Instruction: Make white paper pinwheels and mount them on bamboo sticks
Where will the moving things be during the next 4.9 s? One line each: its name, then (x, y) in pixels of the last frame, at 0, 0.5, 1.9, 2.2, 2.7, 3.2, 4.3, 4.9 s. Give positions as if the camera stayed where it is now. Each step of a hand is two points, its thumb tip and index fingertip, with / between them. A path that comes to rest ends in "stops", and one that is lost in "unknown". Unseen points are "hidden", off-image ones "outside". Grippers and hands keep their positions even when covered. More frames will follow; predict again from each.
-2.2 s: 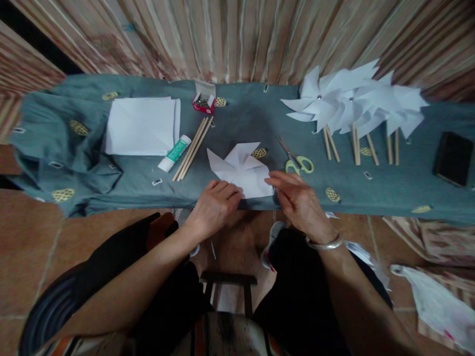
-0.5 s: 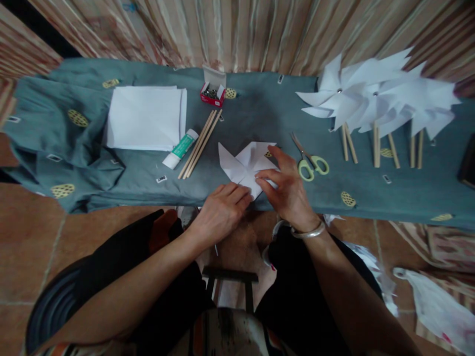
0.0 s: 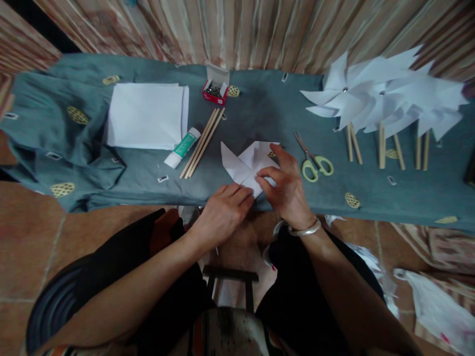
left hand: (248, 207)/(252, 201) (248, 206)/(252, 201) (249, 209)/(251, 203) (242, 188)/(246, 183) (238, 174)/(241, 170) (256, 201)/(259, 194) (255, 201)/(257, 197) (256, 202)/(257, 199)
right hand: (260, 177)/(253, 179) (260, 178)/(253, 176) (259, 190)/(249, 177) (260, 190)/(247, 177) (266, 179)/(254, 170) (266, 181)/(258, 171) (263, 182)/(255, 177) (265, 186)/(249, 170)

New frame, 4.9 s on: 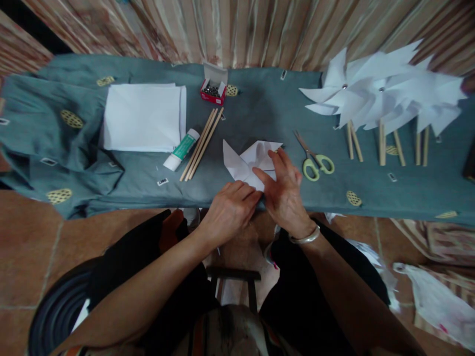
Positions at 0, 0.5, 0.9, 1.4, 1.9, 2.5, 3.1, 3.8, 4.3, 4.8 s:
left hand: (258, 203)/(258, 200) (258, 204)/(257, 202) (260, 203)/(259, 200) (264, 211)/(266, 206) (244, 182)/(254, 175) (250, 180)/(256, 174) (252, 179)/(256, 175) (250, 178)/(252, 176) stops
right hand: (266, 186)/(250, 171) (259, 189)/(245, 172) (270, 187)/(253, 167) (286, 180)/(267, 165) (277, 163)/(287, 138) (256, 167)/(274, 136) (253, 167)/(273, 137) (251, 166)/(268, 137) (256, 167)/(270, 138) (255, 168)/(268, 140)

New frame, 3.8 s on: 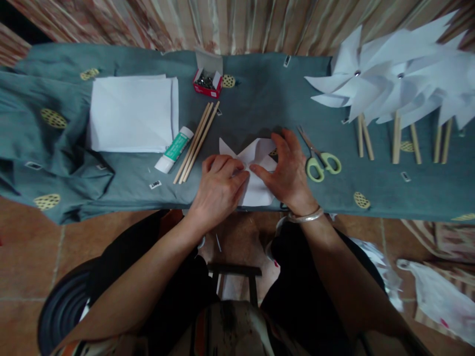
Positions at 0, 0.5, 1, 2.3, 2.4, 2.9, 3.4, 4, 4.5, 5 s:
left hand: (248, 181)/(250, 178) (248, 180)/(251, 178) (248, 180)/(250, 178) (246, 180)/(249, 178) (246, 181)/(249, 179) (246, 182)/(250, 179) (241, 182)/(248, 178) (251, 197)/(258, 196) (250, 198)/(255, 196) (247, 196)/(252, 194)
right hand: (249, 166)/(268, 134) (255, 168)/(271, 135) (254, 169)/(269, 138) (253, 167)/(270, 137) (253, 170)/(270, 137) (280, 154)/(283, 133) (294, 179)/(292, 186) (280, 197)/(274, 198) (264, 178)/(260, 179) (264, 176)/(258, 179)

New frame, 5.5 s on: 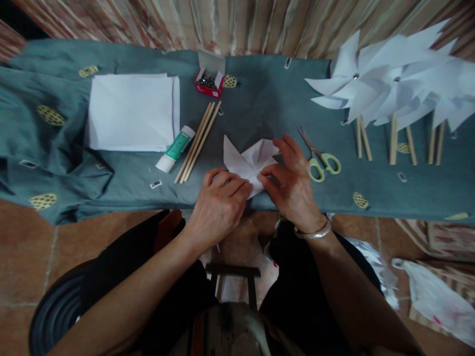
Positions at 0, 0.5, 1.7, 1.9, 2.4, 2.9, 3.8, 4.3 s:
white paper pinwheel without a stick: (250, 167) (250, 167) (250, 167) (249, 165) (249, 166) (246, 171) (246, 176) (244, 189)
left hand: (248, 195)/(254, 189) (249, 198)/(259, 192) (229, 178)/(239, 170) (225, 170)/(233, 164) (231, 165)/(222, 146) (231, 161)/(244, 161) (232, 201)/(242, 176) (251, 214)/(243, 179)
right hand: (264, 175)/(260, 178) (264, 176)/(259, 177) (259, 194)/(250, 178) (260, 189)/(249, 178) (264, 177)/(250, 174) (261, 181)/(247, 176) (237, 232)/(254, 181) (238, 249)/(248, 191)

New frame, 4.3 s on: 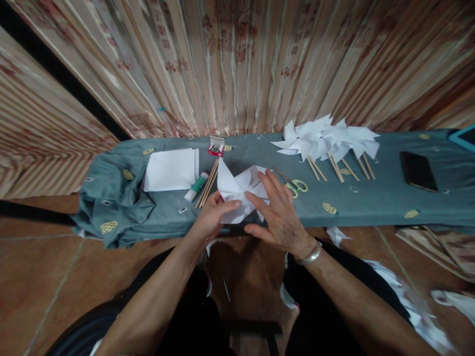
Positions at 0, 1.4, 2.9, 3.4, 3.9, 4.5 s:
white paper pinwheel without a stick: (241, 194) (239, 196) (147, 164) (144, 165) (145, 163) (149, 165)
left hand: (245, 202)/(240, 191) (243, 198)/(238, 190) (150, 167)/(143, 163) (145, 167)/(143, 165) (147, 167)/(143, 164) (151, 169)/(147, 165)
right hand: (242, 229)/(244, 196) (241, 225)/(238, 199) (214, 149)/(214, 149) stops

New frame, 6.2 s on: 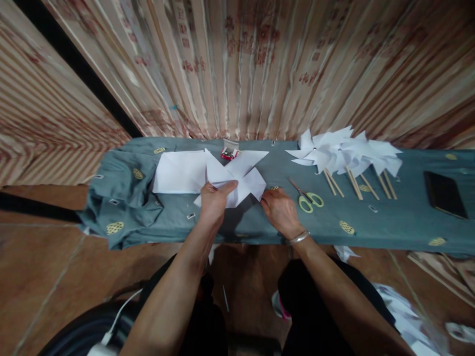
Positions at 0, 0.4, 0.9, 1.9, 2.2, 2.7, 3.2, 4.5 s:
white paper pinwheel without a stick: (237, 180) (233, 179) (246, 184) (269, 191) (268, 191) (268, 191) (268, 193) (265, 190)
left hand: (241, 181)/(236, 178) (239, 180)/(233, 177) (249, 186)/(245, 183) (269, 197)/(267, 192) (268, 198)/(266, 193) (270, 199)/(267, 192) (270, 201)/(267, 195) (268, 194)/(260, 188)
right hand: (261, 198)/(260, 204) (262, 201)/(260, 203) (280, 197)/(276, 197) (277, 201)/(276, 197) (276, 201)/(275, 198) (277, 201)/(276, 197) (276, 201)/(276, 198) (282, 195)/(285, 189)

